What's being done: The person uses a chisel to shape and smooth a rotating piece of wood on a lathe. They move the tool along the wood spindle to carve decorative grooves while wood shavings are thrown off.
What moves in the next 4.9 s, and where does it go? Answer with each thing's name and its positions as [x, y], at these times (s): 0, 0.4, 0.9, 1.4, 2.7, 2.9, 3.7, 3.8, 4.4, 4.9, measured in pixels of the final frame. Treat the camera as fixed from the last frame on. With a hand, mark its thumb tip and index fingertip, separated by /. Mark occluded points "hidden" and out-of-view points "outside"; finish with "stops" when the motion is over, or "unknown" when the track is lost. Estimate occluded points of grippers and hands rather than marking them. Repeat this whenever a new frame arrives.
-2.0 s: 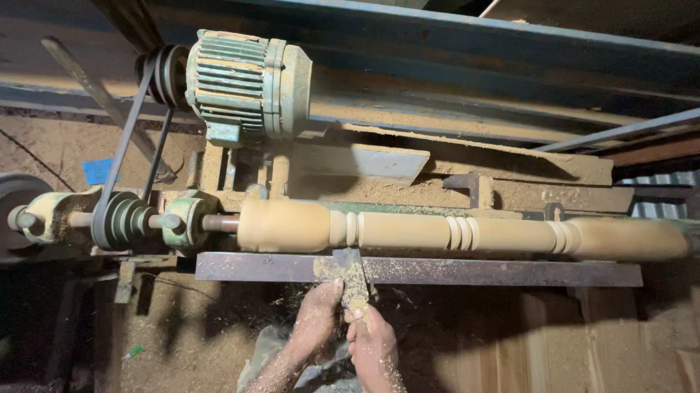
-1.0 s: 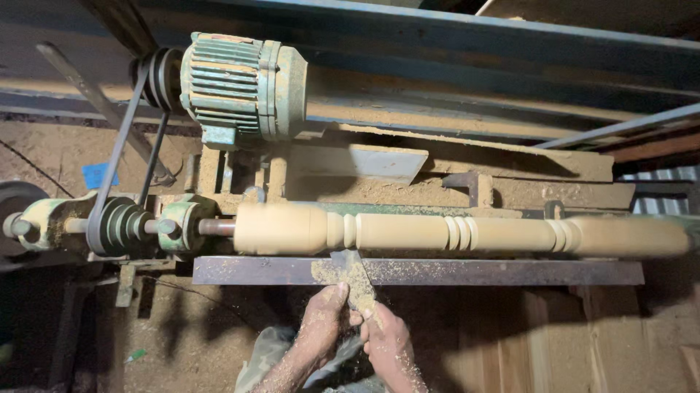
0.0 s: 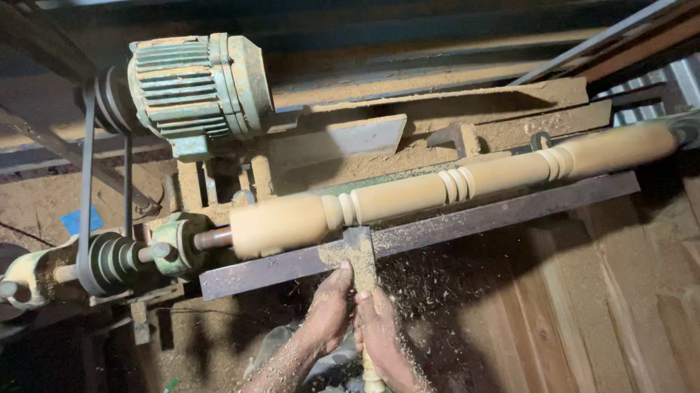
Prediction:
left hand: [343, 265]/[367, 272] [347, 291]/[350, 280] [340, 287]/[348, 278] [351, 281]/[363, 280] [345, 283]/[358, 285] [352, 285]/[363, 284] [358, 284]/[367, 282] [356, 284]/[364, 277] [359, 283]/[369, 280] [360, 291]/[365, 286]
right hand: [363, 295]/[359, 297] [355, 300]/[351, 290] [350, 295]/[345, 285] [358, 295]/[354, 287] [352, 298]/[350, 291] [360, 298]/[356, 292] [367, 298]/[376, 293] [367, 299]/[364, 293] [366, 300]/[370, 296] [363, 297]/[358, 290]

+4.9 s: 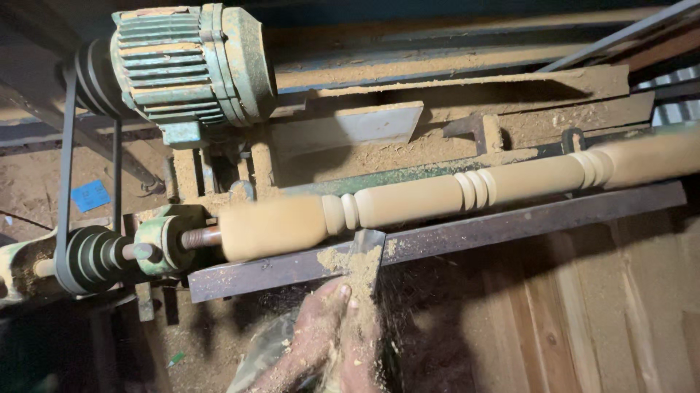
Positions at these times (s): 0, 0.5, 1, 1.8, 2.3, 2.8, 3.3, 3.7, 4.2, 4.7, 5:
flat steel chisel with wooden handle: [361, 287] [357, 289] [343, 289] [347, 287] [351, 289] [361, 295] stops
left hand: [350, 293]/[356, 287] [343, 293]/[352, 287] [326, 288]/[341, 294] [309, 284]/[325, 282] [328, 306]/[336, 290] [328, 291]/[339, 302] [329, 284]/[344, 291] [329, 285]/[344, 292] [331, 282]/[345, 298] [333, 282]/[348, 293] [330, 281]/[345, 288]
right hand: [352, 299]/[348, 290] [355, 301]/[352, 294] [335, 301]/[335, 291] [339, 302]/[340, 294] [349, 310]/[349, 303] [376, 315]/[374, 300] [374, 302]/[384, 311] [375, 301]/[380, 302] [377, 301]/[378, 303] [382, 299]/[386, 308] [373, 311]/[373, 316]

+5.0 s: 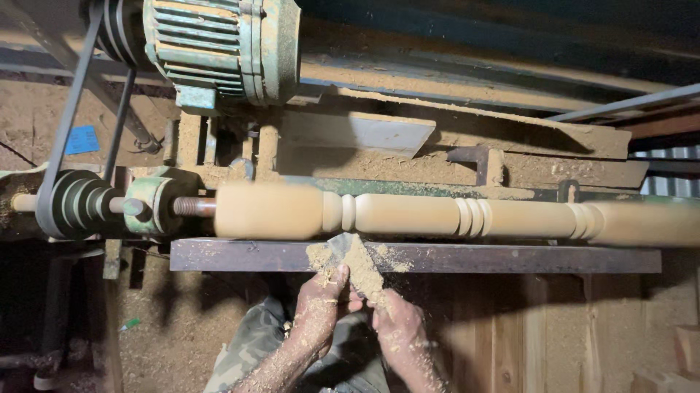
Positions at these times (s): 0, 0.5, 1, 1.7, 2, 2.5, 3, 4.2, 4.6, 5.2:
flat steel chisel with wooden handle: [369, 282] [357, 286] [359, 284] [355, 291] [348, 287] [334, 290] [375, 296] [431, 285] [429, 287] [440, 286]
left hand: [342, 269]/[354, 277] [337, 264]/[348, 279] [336, 267]/[347, 276] [336, 270]/[352, 282] [330, 264]/[348, 278] [319, 263]/[334, 285] [366, 288]/[378, 297] [417, 267]/[431, 281] [405, 269]/[411, 291] [410, 272]/[425, 288]
right hand: [379, 303]/[377, 308] [361, 314]/[360, 308] [366, 303]/[363, 307] [343, 313]/[340, 316] [338, 306]/[334, 311] [322, 305]/[317, 307] [378, 321]/[390, 307] [431, 294]/[429, 295] [435, 305]/[426, 312] [450, 306]/[438, 310]

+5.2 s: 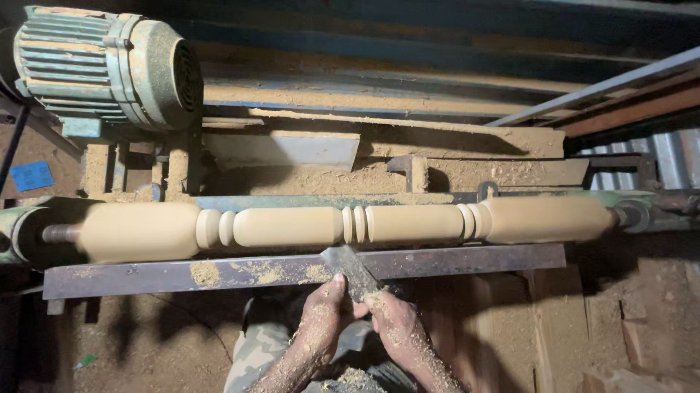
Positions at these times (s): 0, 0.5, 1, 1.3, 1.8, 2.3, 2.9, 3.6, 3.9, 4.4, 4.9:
left hand: [336, 278]/[351, 291] [335, 268]/[338, 292] [334, 274]/[353, 286] [339, 261]/[341, 287] [341, 267]/[358, 284] [341, 267]/[359, 283] [331, 274]/[350, 286] [339, 268]/[356, 278] [343, 268]/[363, 280] [350, 272]/[366, 286] [348, 271]/[366, 287]
right hand: [371, 306]/[363, 311] [365, 304]/[362, 314] [366, 309]/[377, 290] [366, 308]/[376, 293] [367, 308]/[367, 300] [369, 300]/[364, 312] [365, 299]/[361, 312] [372, 296]/[373, 309] [372, 295]/[371, 304] [379, 298]/[381, 312] [383, 293]/[382, 305]

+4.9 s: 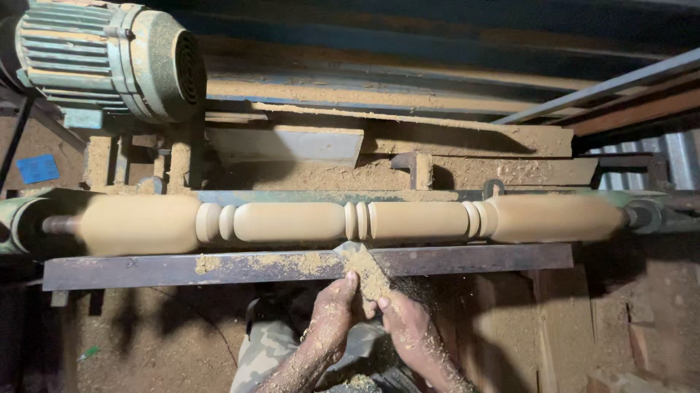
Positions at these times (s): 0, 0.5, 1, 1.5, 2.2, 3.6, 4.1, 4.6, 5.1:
flat steel chisel with wooden handle: [373, 284] [367, 287] [374, 284] [382, 279] [372, 291] [381, 281] [378, 270] [376, 271] [383, 269]
left hand: [349, 274]/[367, 291] [346, 270]/[349, 295] [352, 273]/[364, 292] [357, 272]/[373, 286] [357, 271]/[368, 297] [365, 263]/[384, 285] [361, 252]/[381, 267] [363, 249]/[378, 273] [389, 273]/[382, 246]
right hand: [384, 298]/[383, 310] [372, 307]/[366, 315] [382, 309]/[378, 300] [392, 293]/[396, 303] [375, 341]/[384, 312] [370, 302]/[371, 292] [369, 290]/[382, 292] [364, 299]/[362, 292] [363, 301]/[355, 289]

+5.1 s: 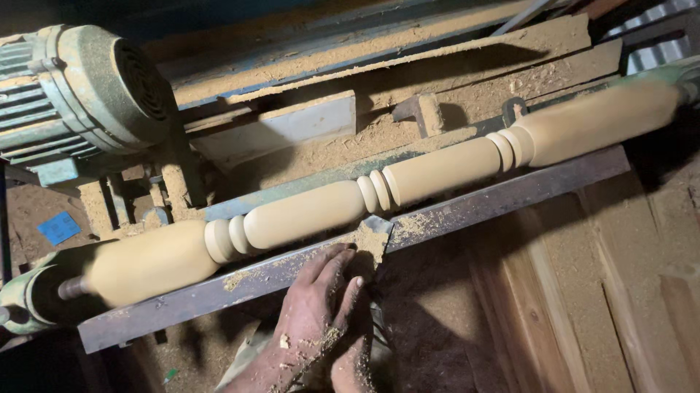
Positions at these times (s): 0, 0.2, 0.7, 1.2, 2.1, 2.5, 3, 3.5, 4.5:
flat steel chisel with wooden handle: [362, 271] [360, 267] [364, 267] [365, 260] [366, 262] [373, 263] [376, 262] [369, 266] [380, 263]
left hand: [358, 281]/[347, 251] [355, 278]/[349, 248] [349, 283]/[352, 252] [346, 284]/[350, 253] [344, 291]/[355, 256] [346, 295]/[357, 251] [359, 289]/[361, 256] [357, 288]/[360, 254] [366, 287]/[365, 252]
right hand: [351, 306]/[344, 292] [350, 304]/[344, 291] [361, 303]/[355, 291] [368, 297]/[365, 283] [355, 290]/[351, 280] [367, 295]/[375, 282] [382, 300]/[381, 281] [369, 309]/[353, 297] [380, 304]/[386, 284]

